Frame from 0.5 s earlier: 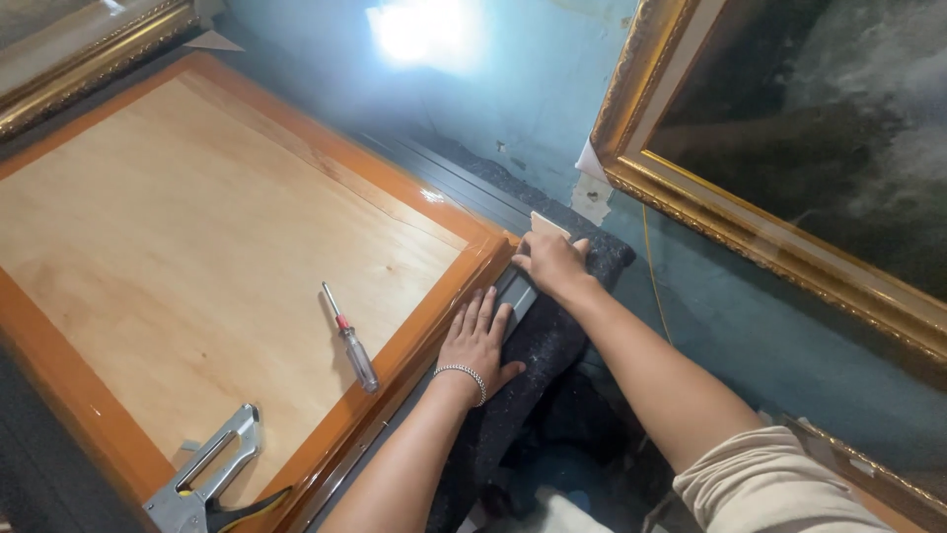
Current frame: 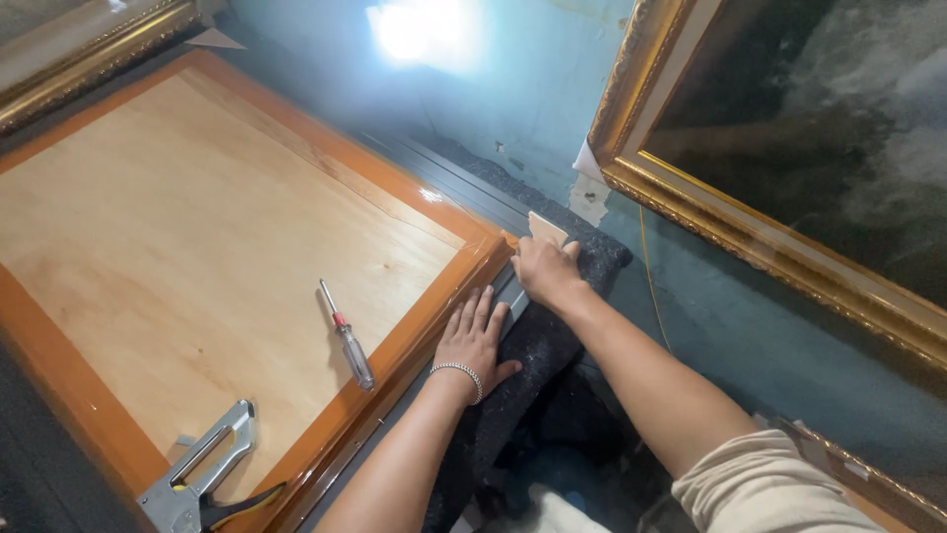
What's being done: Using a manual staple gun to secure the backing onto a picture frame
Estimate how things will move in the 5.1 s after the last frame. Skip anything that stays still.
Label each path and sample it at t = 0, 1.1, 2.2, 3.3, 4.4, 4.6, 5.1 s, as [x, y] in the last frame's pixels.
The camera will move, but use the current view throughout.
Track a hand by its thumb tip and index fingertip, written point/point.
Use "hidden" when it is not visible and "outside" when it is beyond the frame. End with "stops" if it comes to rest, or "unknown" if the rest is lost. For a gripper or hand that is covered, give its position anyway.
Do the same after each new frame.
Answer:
metal staple gun with yellow-black handle: [201, 474] [201, 474] [201, 474] [201, 474] [222, 505] outside outside
screwdriver with clear and red handle: [346, 335] [346, 335] [346, 335] [346, 335] [321, 420] [346, 435] [114, 469]
left hand: [521, 372]/[504, 307] [519, 373]/[501, 306] [518, 371]/[500, 307] [578, 428]/[577, 405] outside/[221, 528] outside outside
right hand: [516, 254]/[523, 260] [524, 253]/[525, 253] [525, 263]/[526, 260] [640, 419]/[621, 411] [312, 459]/[325, 412] [330, 515]/[366, 444] [105, 504]/[131, 487]

